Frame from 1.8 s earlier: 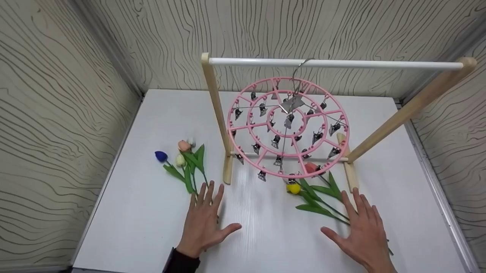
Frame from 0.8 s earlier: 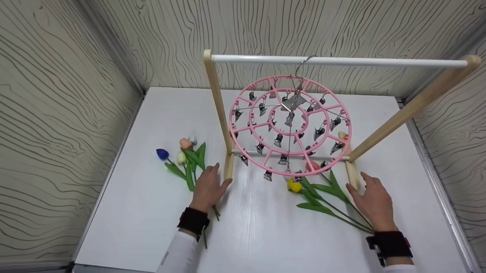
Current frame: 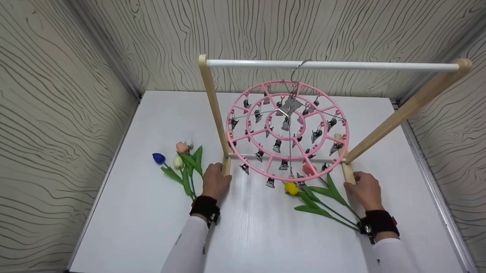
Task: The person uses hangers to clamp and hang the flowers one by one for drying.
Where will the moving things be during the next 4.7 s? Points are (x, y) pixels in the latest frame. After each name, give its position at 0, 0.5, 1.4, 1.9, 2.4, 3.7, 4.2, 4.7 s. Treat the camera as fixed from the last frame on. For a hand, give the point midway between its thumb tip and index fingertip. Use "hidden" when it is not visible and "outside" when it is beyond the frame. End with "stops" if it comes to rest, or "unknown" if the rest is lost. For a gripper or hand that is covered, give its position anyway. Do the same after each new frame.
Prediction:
wooden rack with white rail: (331, 65) (331, 66) (310, 66) stops
round pink clip hanger: (287, 125) (286, 125) (268, 125) (271, 130) (268, 127) stops
yellow tulip: (320, 209) (320, 209) (320, 209) (320, 209) (320, 209) (321, 211) (311, 215) (298, 213)
left hand: (233, 179) (232, 179) (222, 180) (221, 183) (226, 184) (254, 212) (262, 215) (274, 220)
right hand: (355, 186) (355, 186) (344, 185) (343, 187) (346, 191) (350, 235) (346, 231) (331, 227)

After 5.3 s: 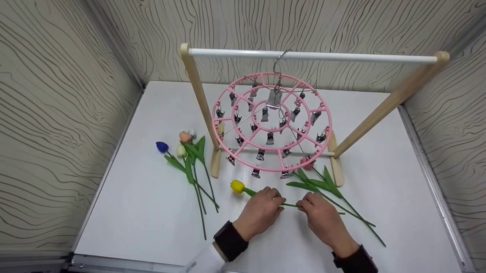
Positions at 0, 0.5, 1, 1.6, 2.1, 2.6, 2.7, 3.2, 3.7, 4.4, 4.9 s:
yellow tulip: (279, 203) (275, 204) (271, 200) (275, 201) (280, 202) (280, 200) (280, 200) (266, 197) (259, 188) (261, 184) (264, 184)
left hand: (289, 212) (289, 211) (287, 209) (290, 209) (300, 207) (300, 206) (297, 204) (272, 198) (260, 188) (264, 185) (270, 186)
right hand: (305, 214) (301, 215) (310, 212) (322, 193) (315, 191) (310, 193) (310, 192) (298, 190) (279, 183) stops

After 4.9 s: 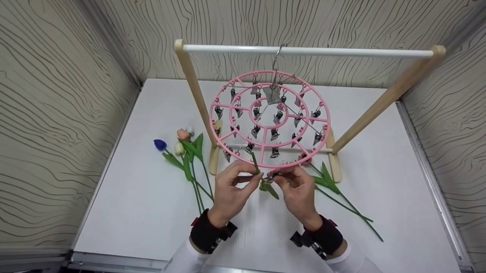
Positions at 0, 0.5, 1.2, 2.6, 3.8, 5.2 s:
yellow tulip: (261, 179) (262, 178) (258, 179) (240, 169) (229, 160) (229, 160)
coral pink tulip: (337, 191) (337, 191) (337, 191) (337, 191) (338, 192) (321, 190)
left hand: (267, 180) (269, 180) (263, 177) (237, 166) (247, 195) (276, 204)
right hand: (279, 180) (276, 179) (273, 181) (320, 198) (355, 212) (347, 205)

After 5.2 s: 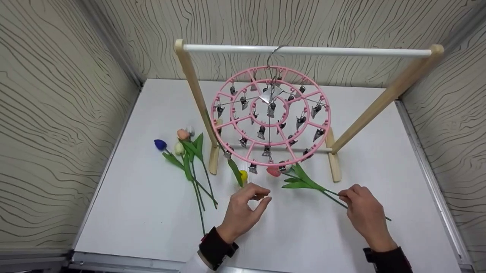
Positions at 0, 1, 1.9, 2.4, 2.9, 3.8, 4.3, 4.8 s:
coral pink tulip: (320, 188) (290, 206) (277, 202) (271, 201) (267, 200) (266, 191) (260, 182) (257, 186)
left hand: (277, 203) (302, 213) (292, 210) (292, 208) (295, 207) (287, 195) (276, 186) (268, 181)
right hand: (347, 204) (313, 217) (319, 215) (317, 211) (311, 208) (310, 193) (292, 185) (276, 177)

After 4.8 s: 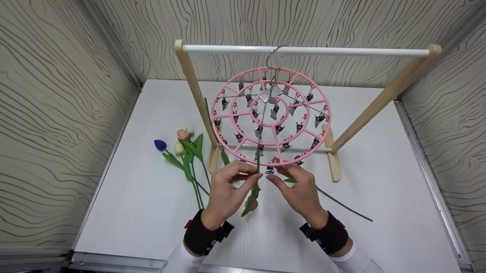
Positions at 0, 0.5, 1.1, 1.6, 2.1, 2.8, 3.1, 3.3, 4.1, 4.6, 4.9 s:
coral pink tulip: (255, 185) (258, 182) (260, 183) (262, 182) (265, 182) (263, 181) (258, 179) (255, 177) (244, 175) (237, 169) (236, 166)
left hand: (266, 181) (265, 178) (266, 179) (268, 179) (271, 180) (269, 179) (263, 176) (258, 175) (244, 170) (236, 165) (233, 163)
right hand: (275, 177) (272, 175) (275, 178) (274, 178) (274, 177) (272, 179) (276, 182) (281, 189) (317, 198) (335, 203) (337, 208)

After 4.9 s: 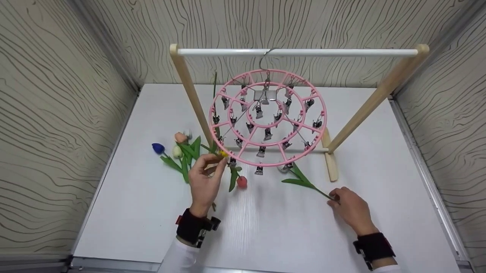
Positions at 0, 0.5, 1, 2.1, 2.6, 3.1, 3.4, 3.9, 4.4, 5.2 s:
coral pink tulip: (232, 167) (233, 166) (235, 167) (248, 173) stops
white tulip: (315, 188) (314, 191) (314, 194) (292, 206) (289, 208) (288, 208) (287, 205) (282, 199) stops
left hand: (230, 165) (230, 163) (231, 168) (285, 203) (294, 210) (295, 214) (293, 212) (288, 207) (289, 205) (299, 202)
right hand: (335, 208) (336, 209) (340, 209) (316, 210) (306, 210) (301, 209) (301, 208) (309, 204) (318, 185) (315, 182)

